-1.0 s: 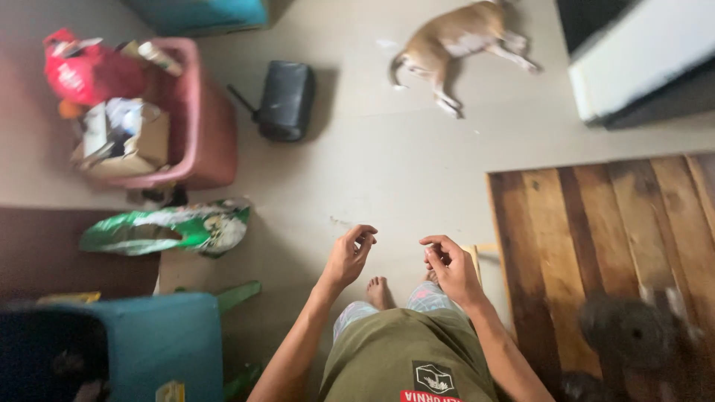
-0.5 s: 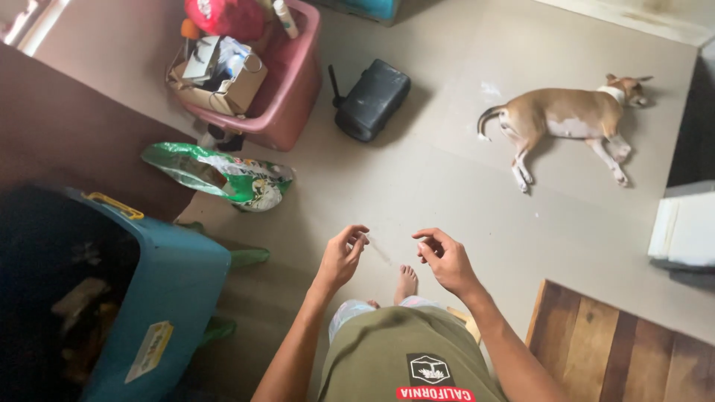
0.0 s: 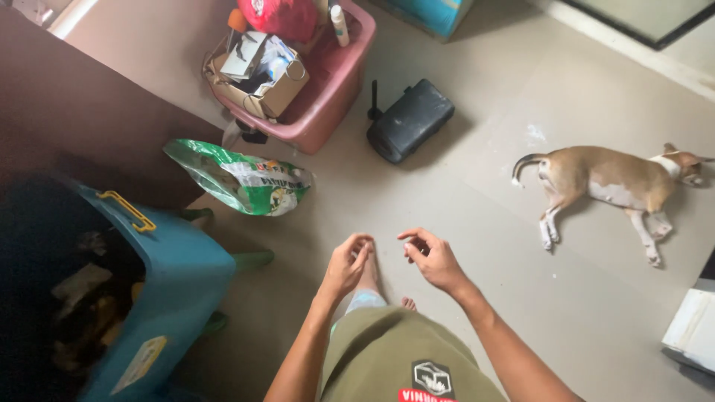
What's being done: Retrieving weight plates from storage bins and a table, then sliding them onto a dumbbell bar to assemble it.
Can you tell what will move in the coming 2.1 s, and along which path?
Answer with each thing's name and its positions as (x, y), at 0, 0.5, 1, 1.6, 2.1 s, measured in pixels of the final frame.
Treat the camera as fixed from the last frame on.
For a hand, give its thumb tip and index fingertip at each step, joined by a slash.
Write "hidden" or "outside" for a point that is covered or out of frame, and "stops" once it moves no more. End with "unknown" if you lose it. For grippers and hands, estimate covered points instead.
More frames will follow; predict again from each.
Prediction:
small clear plastic strip: (364, 248) (361, 133) (388, 74) (377, 112) hidden
left hand: (369, 245)/(372, 238) (366, 132)/(370, 126) (384, 72)/(384, 70) (374, 100)/(374, 100) (378, 122)/(372, 117)
right hand: (405, 247)/(401, 239) (392, 147)/(387, 141) (391, 79)/(390, 75) (382, 123)/(381, 120) (371, 162)/(379, 154)

